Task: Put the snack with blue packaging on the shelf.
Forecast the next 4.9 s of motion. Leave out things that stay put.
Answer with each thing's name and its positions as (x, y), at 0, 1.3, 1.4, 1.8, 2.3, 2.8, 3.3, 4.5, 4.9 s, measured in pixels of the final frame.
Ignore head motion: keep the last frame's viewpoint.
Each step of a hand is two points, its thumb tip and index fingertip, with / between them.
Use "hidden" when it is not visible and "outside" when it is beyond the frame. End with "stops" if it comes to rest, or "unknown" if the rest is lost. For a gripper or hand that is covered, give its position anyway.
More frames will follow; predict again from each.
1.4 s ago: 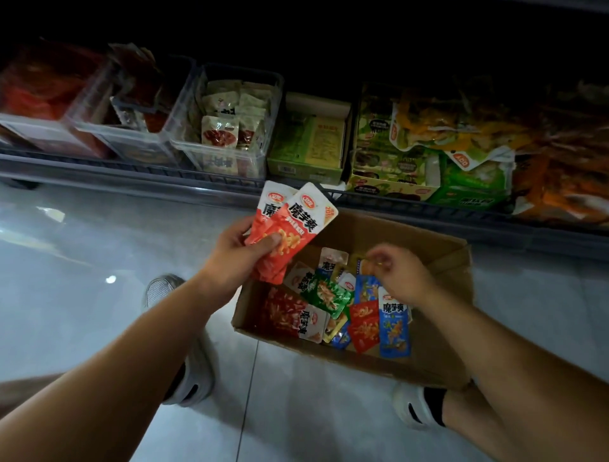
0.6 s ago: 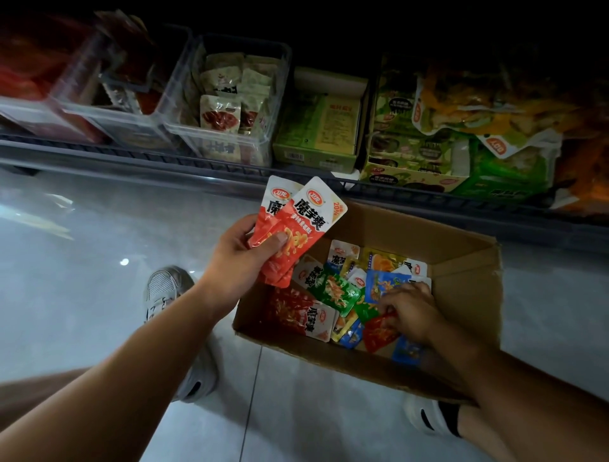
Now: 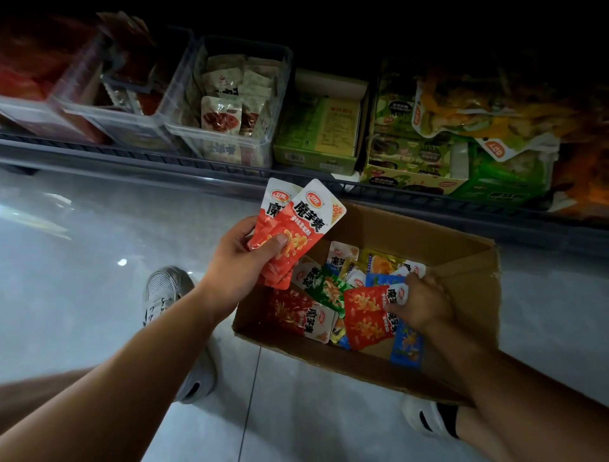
bunch of red snack packets: (295, 231) (294, 231) (293, 230) (307, 237) (288, 222) (290, 228) (286, 229) (309, 232) (277, 233)
red snack packet: (374, 312) (358, 280) (365, 278) (370, 266) (314, 222) (315, 226) (302, 229) hidden hidden
red snack packet: hidden (372, 328) (372, 328) (372, 328) (372, 328) (375, 336) (381, 265) (316, 234) (278, 233)
left hand: (283, 237)/(282, 225) (284, 236)/(281, 223) (284, 235)/(280, 222) (313, 245)/(302, 226) (279, 241)/(272, 221) (276, 243)/(271, 225) (276, 241)/(261, 221) (307, 276)/(296, 229) (279, 252)/(271, 221)
right hand: (382, 305)/(404, 279) (378, 278)/(381, 282) (381, 263)/(381, 265) (381, 226)/(379, 225) (376, 249)/(371, 238) (390, 326)/(390, 323) (393, 246)/(387, 244) (315, 244)/(320, 215) (307, 242)/(290, 230)

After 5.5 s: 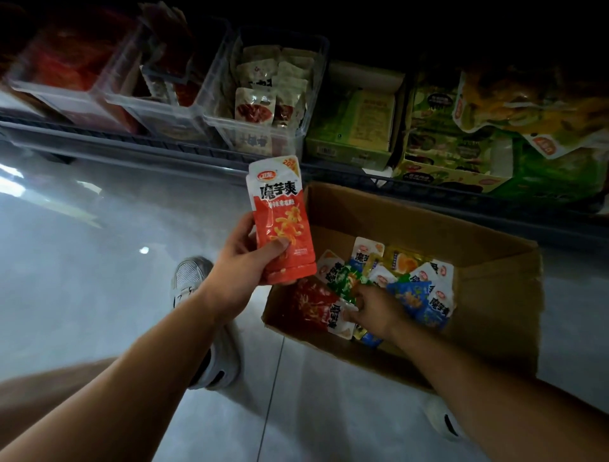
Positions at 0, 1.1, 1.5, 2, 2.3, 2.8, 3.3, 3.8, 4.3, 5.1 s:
bunch of red snack packets: (282, 220) (324, 246) (276, 220) (281, 221) (283, 218) (287, 221) (393, 242) (581, 195) outside hidden
red snack packet: (324, 310) (346, 257) (294, 222) (299, 221) (299, 220) (303, 224) hidden hidden hidden hidden
red snack packet: hidden (320, 315) (320, 315) (322, 306) (325, 309) (362, 288) (468, 276) outside hidden hidden
left hand: (284, 241)/(276, 213) (322, 274)/(321, 233) (277, 244)/(267, 212) (280, 241)/(271, 212) (281, 242)/(273, 212) (284, 244)/(272, 213) (380, 277)/(373, 228) (537, 257)/(525, 159) outside unknown
right hand: (341, 314)/(348, 299) (359, 210)/(359, 187) (352, 271)/(349, 261) (338, 315)/(347, 287) (344, 307)/(352, 303) (387, 252)/(378, 250) (485, 201)/(468, 148) outside/(606, 125) outside unknown

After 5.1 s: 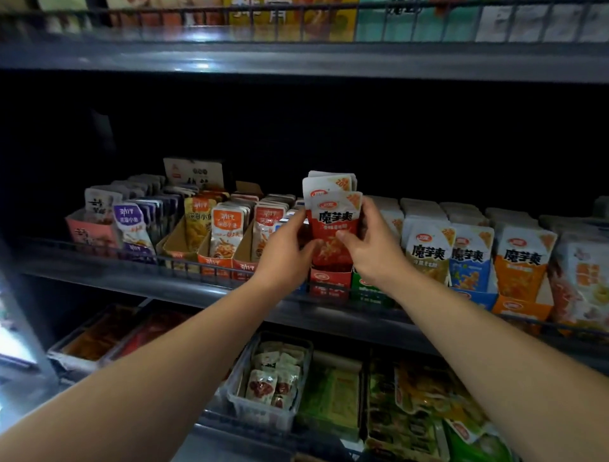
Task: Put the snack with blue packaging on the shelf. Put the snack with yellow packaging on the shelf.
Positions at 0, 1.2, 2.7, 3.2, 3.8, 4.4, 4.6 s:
bunch of red snack packets: (332, 221) (332, 242) hidden hidden hidden hidden hidden
left hand: (319, 238)/(317, 208) (326, 265)/(319, 245) outside outside outside outside outside
right hand: (337, 229)/(342, 198) (339, 240)/(344, 201) outside outside outside outside outside

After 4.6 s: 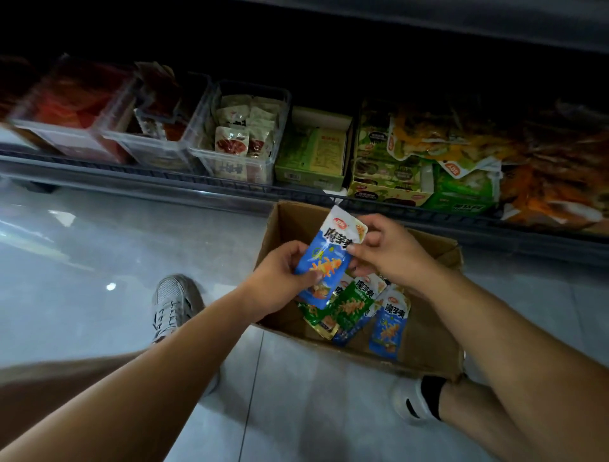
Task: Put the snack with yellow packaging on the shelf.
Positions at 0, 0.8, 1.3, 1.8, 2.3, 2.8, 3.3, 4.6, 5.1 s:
blue snack packet: (329, 256) (289, 242) (291, 244) (278, 229) (266, 229) (266, 229) (267, 232) hidden hidden
blue snack packet: (389, 326) (387, 327) (368, 292) (300, 244) (290, 241) (291, 242) (289, 246) hidden hidden
blue snack packet: hidden hidden hidden (365, 303) (362, 319) (367, 313) (382, 307) (313, 198) outside
left hand: (320, 275)/(316, 263) (292, 254)/(290, 240) (295, 252)/(291, 236) (294, 253)/(289, 239) (283, 247)/(280, 236) (283, 248)/(281, 235) (285, 249)/(280, 238) (310, 207)/(305, 183) (442, 20)/outside
right hand: (348, 248)/(348, 228) (383, 310)/(387, 278) (383, 268)/(367, 259) (352, 224)/(351, 209) (368, 314)/(381, 290) (373, 307)/(390, 276) (404, 293)/(399, 285) (328, 207)/(329, 183) (460, 26)/outside

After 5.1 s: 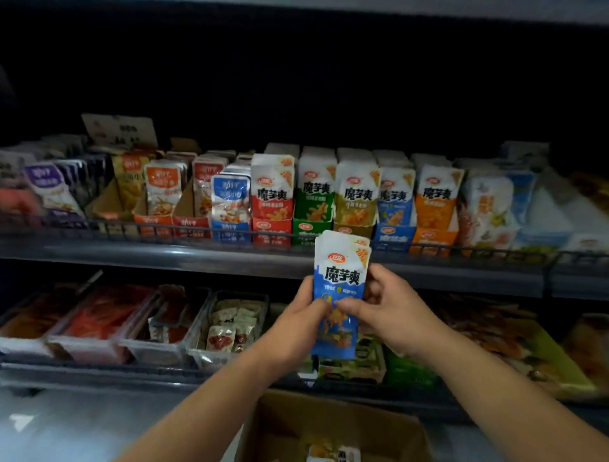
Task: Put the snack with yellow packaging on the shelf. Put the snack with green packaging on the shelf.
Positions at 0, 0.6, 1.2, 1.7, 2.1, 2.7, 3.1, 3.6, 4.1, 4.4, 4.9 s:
blue snack packet: (340, 295) (417, 173) (413, 184) (403, 196) (396, 199) (400, 203) hidden hidden hidden hidden hidden
yellow snack packet: (336, 457) (336, 457) (336, 457) (336, 457) (336, 457) (336, 457) (336, 457) (332, 457) (339, 459) (355, 443) (262, 404)
left hand: (331, 300)/(342, 280) (389, 182)/(386, 161) (385, 196)/(388, 153) (383, 204)/(381, 151) (362, 226)/(358, 214) (327, 250)/(324, 240) (260, 390)/(257, 382) (259, 440)/(249, 407) (261, 438)/(249, 406) (262, 443)/(248, 408) (256, 424)/(257, 419)
right hand: (339, 303)/(342, 274) (409, 180)/(418, 149) (408, 190)/(414, 159) (404, 201)/(422, 161) (400, 201)/(414, 163) (402, 253)/(407, 231) (355, 424)/(353, 409) outside outside (373, 430)/(367, 431) (339, 417)/(332, 396)

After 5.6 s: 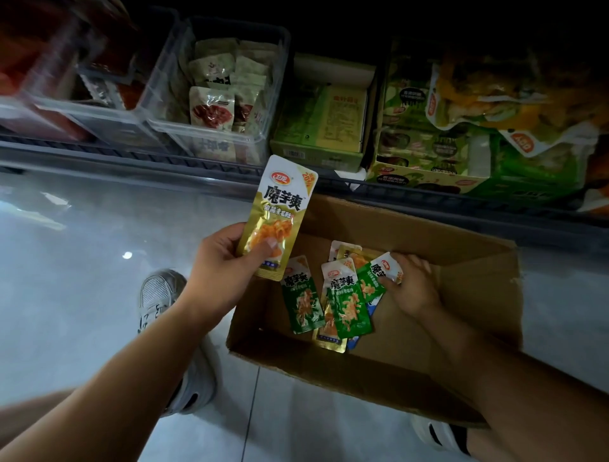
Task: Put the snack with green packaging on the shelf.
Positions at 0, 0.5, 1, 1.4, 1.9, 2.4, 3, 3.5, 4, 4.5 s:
yellow snack packet: (278, 217) (278, 219) (272, 230) (281, 237) (312, 245) (248, 230) (234, 213) (235, 214) (238, 215) (238, 219)
yellow snack packet: (357, 260) (367, 270) (419, 326) (451, 318) (379, 400) (270, 263) (268, 226) (269, 231) (272, 230) (264, 242)
yellow snack packet: (328, 329) (328, 329) (328, 329) (328, 329) (328, 329) (328, 329) (328, 329) (334, 309) (344, 304) (348, 252)
green snack packet: (378, 275) (381, 289) (387, 315) (389, 303) (389, 303) (389, 303) (389, 303) (389, 303) (389, 303) hidden
green snack packet: (346, 297) (346, 297) (346, 297) (346, 297) (346, 297) (346, 297) (350, 293) (377, 272) stops
left hand: (274, 240)/(277, 234) (274, 239)/(278, 231) (271, 251)/(274, 242) (277, 256)/(281, 245) (300, 269)/(314, 267) (272, 261)/(270, 242) (259, 240)/(258, 227) (260, 243)/(260, 230) (261, 243)/(261, 230) (264, 248)/(258, 231)
right hand: (379, 278)/(391, 256) (388, 280)/(391, 272) (405, 306)/(421, 291) (435, 273)/(439, 266) (386, 280)/(370, 242) (364, 234)/(365, 221) (354, 326)/(345, 292) (331, 297)/(337, 265) (340, 309)/(350, 263) (348, 258)/(356, 200)

